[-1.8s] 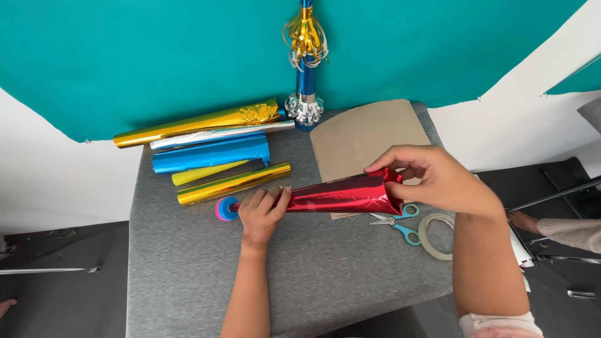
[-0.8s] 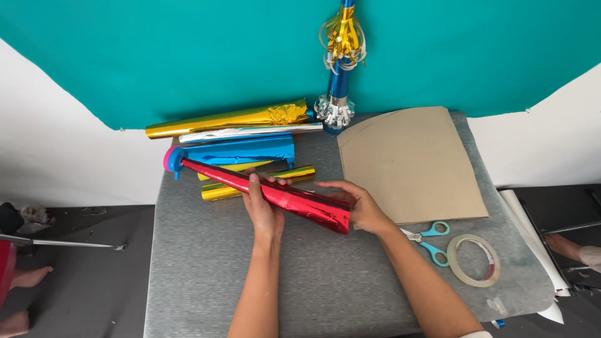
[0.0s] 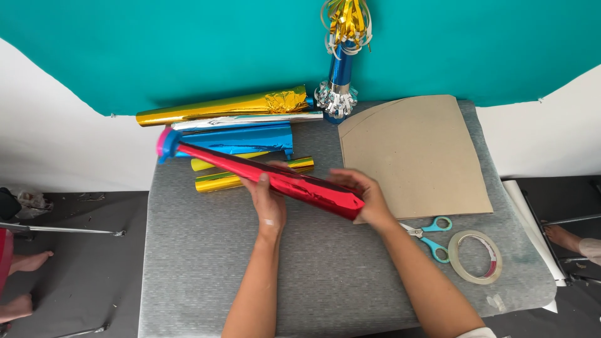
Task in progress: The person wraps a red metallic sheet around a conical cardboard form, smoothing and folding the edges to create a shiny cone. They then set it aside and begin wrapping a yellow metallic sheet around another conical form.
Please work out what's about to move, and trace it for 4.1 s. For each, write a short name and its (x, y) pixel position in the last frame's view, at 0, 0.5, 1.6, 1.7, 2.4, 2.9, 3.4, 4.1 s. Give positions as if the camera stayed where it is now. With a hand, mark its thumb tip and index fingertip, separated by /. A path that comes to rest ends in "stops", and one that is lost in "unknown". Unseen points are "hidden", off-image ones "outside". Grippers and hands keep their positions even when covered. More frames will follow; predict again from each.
left hand: (263, 173)/(241, 158) (267, 184)/(257, 174) (252, 172)/(244, 160) (246, 180)/(237, 162) (260, 199)/(252, 171) (259, 196)/(253, 169) (254, 195)/(252, 163) (264, 197)/(260, 172)
right hand: (327, 203)/(331, 172) (345, 179)/(348, 176) (345, 186)/(342, 169) (353, 188)/(350, 172) (332, 202)/(335, 196) (334, 199)/(333, 190) (324, 214)/(322, 192) (319, 217)/(321, 202)

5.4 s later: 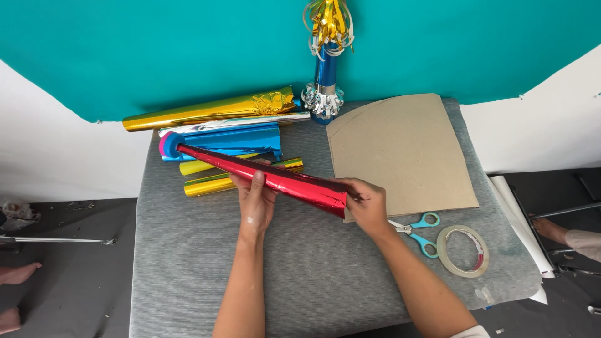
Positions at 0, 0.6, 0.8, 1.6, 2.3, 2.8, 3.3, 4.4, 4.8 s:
red foil-wrapped cone horn: (260, 175) (250, 174) (248, 175) (244, 185) (240, 189) (238, 188) (237, 189) (267, 186) (259, 181)
left hand: (261, 172)/(243, 160) (257, 172)/(236, 169) (257, 172)/(232, 167) (237, 196)/(223, 173) (242, 204)/(224, 175) (233, 200)/(216, 175) (241, 203)/(220, 177) (318, 193)/(308, 174) (289, 183)/(284, 167)
right hand: (335, 190)/(332, 179) (312, 210)/(317, 196) (312, 208)/(313, 193) (321, 205)/(311, 197) (322, 199)/(312, 197) (330, 194)/(321, 185) (328, 203)/(333, 180) (349, 178)/(353, 180) (349, 174)/(340, 166)

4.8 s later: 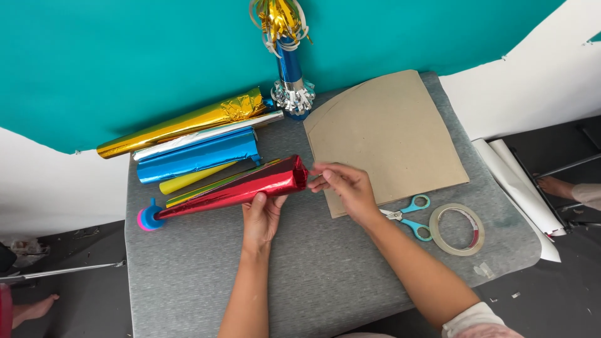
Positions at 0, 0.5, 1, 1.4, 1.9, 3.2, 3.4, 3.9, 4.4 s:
red foil-wrapped cone horn: (233, 192) (244, 192) (236, 196) (237, 193) (233, 187) (220, 187) (213, 188) (214, 172) (202, 176)
left hand: (266, 189)/(259, 173) (277, 200)/(273, 176) (287, 201)/(278, 182) (280, 202)/(274, 179) (273, 193)/(270, 178) (277, 191)/(270, 183) (292, 196)/(283, 185) (247, 193)/(252, 166) (265, 183)/(225, 191)
right hand: (323, 172)/(314, 165) (316, 184)/(308, 183) (316, 187)/(318, 183) (315, 184)/(308, 183) (316, 186)/(306, 167) (304, 192)/(304, 195) (306, 198)/(298, 193) (292, 209)/(291, 208) (284, 220)/(294, 209)

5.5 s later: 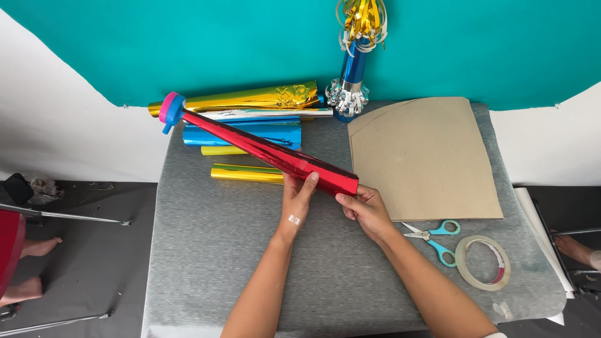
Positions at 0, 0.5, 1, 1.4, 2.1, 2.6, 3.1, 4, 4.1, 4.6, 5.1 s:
red foil-wrapped cone horn: (269, 151) (260, 162) (265, 177) (263, 177) (267, 163) (263, 162) (273, 165) (287, 169) (290, 171) (290, 171) (272, 170)
left hand: (318, 168)/(295, 150) (293, 170)/(291, 155) (256, 182)/(274, 162) (260, 192)/(274, 166) (297, 189)/(296, 162) (325, 192)/(305, 166) (327, 194)/(311, 164) (316, 189)/(304, 171) (319, 188)/(306, 171) (322, 187)/(308, 167) (293, 174)/(291, 165)
right hand: (332, 194)/(334, 193) (342, 190)/(338, 189) (357, 198)/(346, 187) (342, 211)/(321, 207) (332, 216)/(333, 196) (337, 206)/(335, 211) (341, 201)/(343, 186) (335, 208)/(340, 184) (337, 208)/(343, 184) (341, 199)/(340, 184) (359, 183)/(363, 162)

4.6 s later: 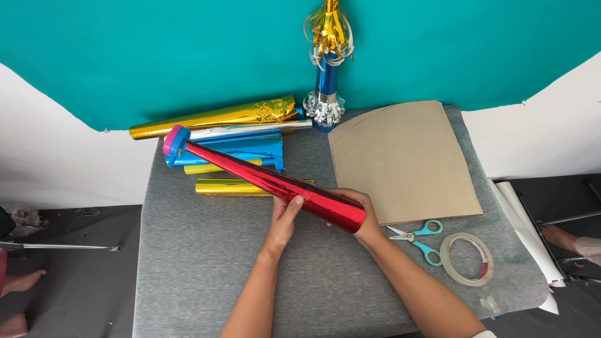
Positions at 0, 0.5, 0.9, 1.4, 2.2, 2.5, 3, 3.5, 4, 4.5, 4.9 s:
red foil-wrapped cone horn: (272, 182) (254, 183) (262, 179) (258, 181) (260, 185) (277, 175) (283, 161) (266, 155) (275, 157) (265, 164) (262, 165)
left hand: (305, 196)/(291, 177) (275, 186)/(273, 177) (286, 181)/(280, 174) (291, 181)/(282, 172) (297, 186)/(277, 172) (264, 177)/(257, 170) (306, 158)/(271, 147) (290, 160)/(270, 145) (292, 165)/(275, 153) (287, 171)/(272, 155) (283, 171)/(268, 156)
right hand: (323, 206)/(321, 192) (340, 189)/(342, 168) (359, 186)/(339, 177) (331, 190)/(328, 183) (340, 187)/(340, 182) (349, 173)/(350, 168) (358, 142)/(358, 150) (341, 154)/(342, 144) (348, 170)/(344, 156) (343, 159)/(345, 144) (351, 168)/(342, 148)

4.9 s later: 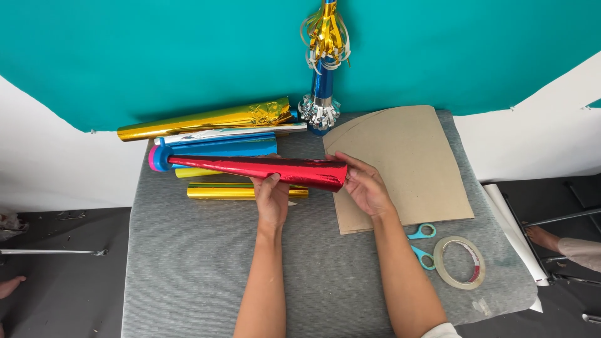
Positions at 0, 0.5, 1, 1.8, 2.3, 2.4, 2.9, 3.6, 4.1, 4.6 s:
red foil-wrapped cone horn: (256, 168) (256, 165) (257, 164) (246, 164) (245, 165) (241, 163) (235, 158) (257, 159) (255, 158) (261, 159)
left hand: (277, 175)/(262, 159) (286, 172)/(264, 154) (284, 168)/(249, 154) (268, 163)/(237, 164) (254, 173)/(249, 156) (252, 173)/(247, 156) (270, 168)/(240, 166) (286, 167)/(266, 162) (286, 164)/(261, 153) (295, 168)/(265, 151)
right hand: (346, 172)/(337, 151) (333, 170)/(337, 159) (339, 169)/(340, 159) (328, 176)/(330, 167) (323, 182)/(326, 177) (319, 186)/(319, 165) (312, 194)/(309, 186) (325, 178)/(320, 172) (323, 169)/(313, 176) (321, 175)/(321, 170)

